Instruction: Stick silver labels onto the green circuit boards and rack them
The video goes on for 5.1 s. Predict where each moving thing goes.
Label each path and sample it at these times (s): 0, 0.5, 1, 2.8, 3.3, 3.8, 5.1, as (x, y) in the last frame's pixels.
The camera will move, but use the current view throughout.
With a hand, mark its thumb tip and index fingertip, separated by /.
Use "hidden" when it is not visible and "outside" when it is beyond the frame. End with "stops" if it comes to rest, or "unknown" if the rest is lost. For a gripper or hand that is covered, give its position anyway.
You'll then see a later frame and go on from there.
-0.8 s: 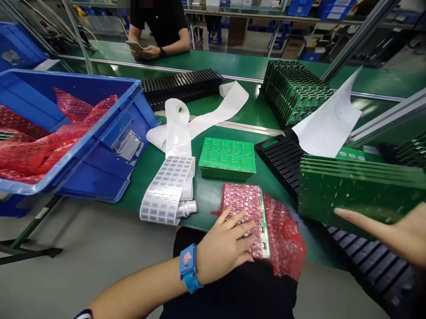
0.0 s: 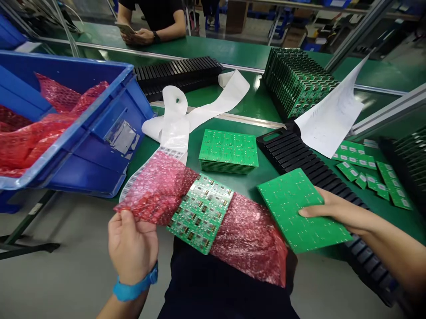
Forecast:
red bubble wrap sheet: (236, 229) (211, 226) (139, 201) hidden hidden hidden hidden
stack of green circuit boards: (303, 211) (275, 205) (274, 199) (274, 199) (274, 199) (274, 199) (274, 189)
stack of green circuit boards: (201, 213) (201, 213) (182, 216) (380, 221) (392, 235) (311, 207) (279, 207)
left hand: (131, 207)/(133, 202) (129, 229)/(119, 226) (151, 219)/(164, 209) unknown
right hand: (305, 207)/(287, 191) (280, 201)/(268, 190) (206, 233)/(201, 205) outside/(414, 222) outside/(418, 232) (354, 208)/(324, 191) (318, 235)/(317, 192)

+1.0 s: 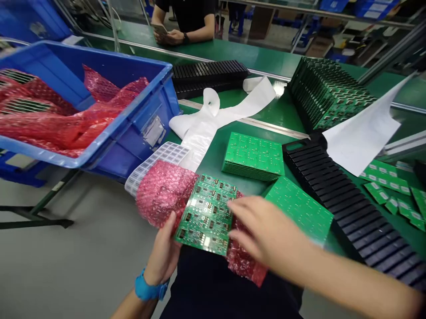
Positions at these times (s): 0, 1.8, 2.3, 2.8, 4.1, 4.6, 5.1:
stack of green circuit boards: (303, 211) (303, 211) (303, 211) (303, 211) (303, 200) (302, 206) (312, 210)
stack of green circuit boards: (208, 214) (424, 251) outside (342, 224) (307, 219) (300, 224) (313, 232)
right hand: (232, 234)/(227, 206) outside outside (394, 233)/(357, 210) (350, 255)/(348, 210) (309, 246)/(346, 214) (330, 244)/(325, 218)

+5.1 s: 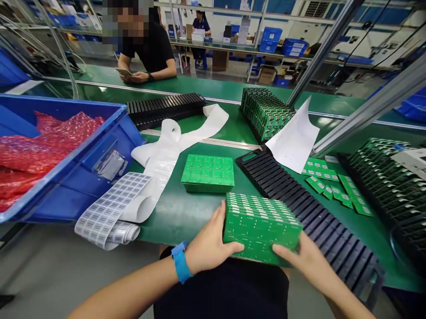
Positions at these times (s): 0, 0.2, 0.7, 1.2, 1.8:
stack of green circuit boards: (260, 213) (263, 241) (263, 236) (263, 236) (263, 229)
stack of green circuit boards: (262, 233) (264, 231) (265, 227) (265, 227) (264, 222)
stack of green circuit boards: (208, 173) (208, 173) (208, 173) (183, 193) (201, 218)
left hand: (241, 243)/(230, 198) (247, 240)/(242, 210) (179, 165)/(182, 165) (168, 188)/(175, 178) (184, 212)/(181, 195)
right hand: (273, 240)/(273, 217) (280, 231)/(270, 224) (258, 185)/(258, 171) unknown

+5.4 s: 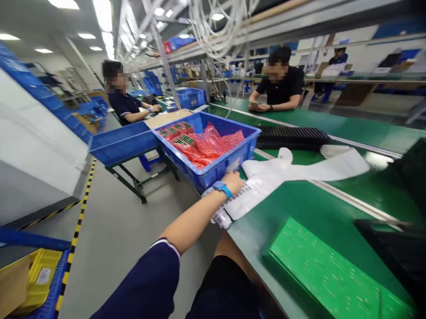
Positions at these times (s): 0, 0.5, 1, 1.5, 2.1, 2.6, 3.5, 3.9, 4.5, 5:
long strip of silver labels: (245, 193) (258, 176) (256, 208) (258, 220) (256, 229) (245, 228) (241, 220) (247, 221) (255, 220) (262, 223)
left hand: (249, 177)/(246, 172) (253, 147)/(253, 138) (237, 199)/(234, 178) (260, 230)/(259, 209) (253, 220)/(256, 225) (250, 237)/(245, 244) (277, 291)/(267, 282) (275, 271)/(278, 275) (270, 254)/(285, 260) (275, 261)/(283, 271)

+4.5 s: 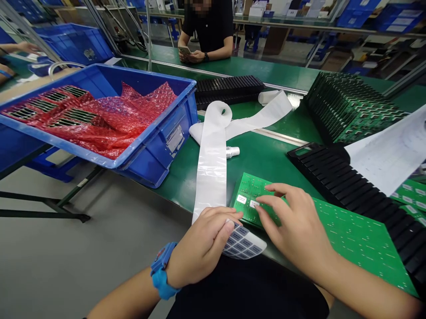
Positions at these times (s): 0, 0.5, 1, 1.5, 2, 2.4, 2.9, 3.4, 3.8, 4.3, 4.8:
long strip of silver labels: (210, 195) (219, 196) (223, 193) (223, 194) (224, 195) (227, 196) (225, 193) (232, 194) (228, 191) (228, 190) (223, 190)
left hand: (230, 226)/(245, 223) (236, 233)/(246, 237) (267, 260)/(255, 263) (265, 252)/(259, 259) (260, 239)/(269, 237) (256, 239)/(255, 232) (247, 230)/(255, 228) (258, 245)/(271, 244) (274, 244)/(286, 241) (270, 230)/(282, 227) (267, 220)/(279, 217)
right hand: (261, 210)/(256, 205) (274, 200)/(279, 211) (277, 209)/(280, 216) (292, 214)/(286, 206) (296, 222)/(290, 217) (269, 244)/(270, 251) (272, 243)/(266, 224) (318, 216)/(324, 227) (305, 218)/(308, 229) (314, 194)/(305, 181) (309, 199)/(300, 189)

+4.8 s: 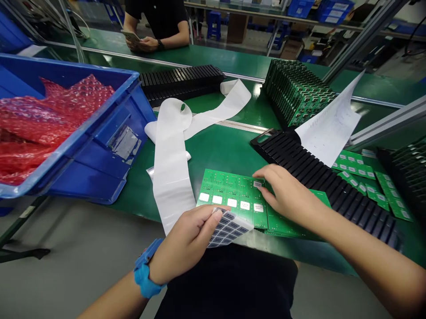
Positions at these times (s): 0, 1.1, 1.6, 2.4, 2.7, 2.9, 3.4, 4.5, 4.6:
long strip of silver labels: (174, 195) (171, 197) (171, 197) (164, 196) (163, 197) (163, 195) (162, 202) stops
left hand: (221, 217)/(234, 211) (222, 230)/(222, 235) (223, 227)/(221, 232) (191, 222)/(202, 217) (194, 217)/(200, 220) (194, 215)/(200, 219) (215, 241)/(218, 239) (200, 221)/(213, 229) (199, 219)/(206, 234)
right hand: (263, 186)/(255, 178) (249, 179)/(249, 173) (234, 177)/(227, 169) (214, 227)/(221, 230) (211, 225)/(212, 229) (212, 228)/(209, 216) (219, 173)/(224, 179) (209, 175)/(205, 171) (209, 181)/(205, 182)

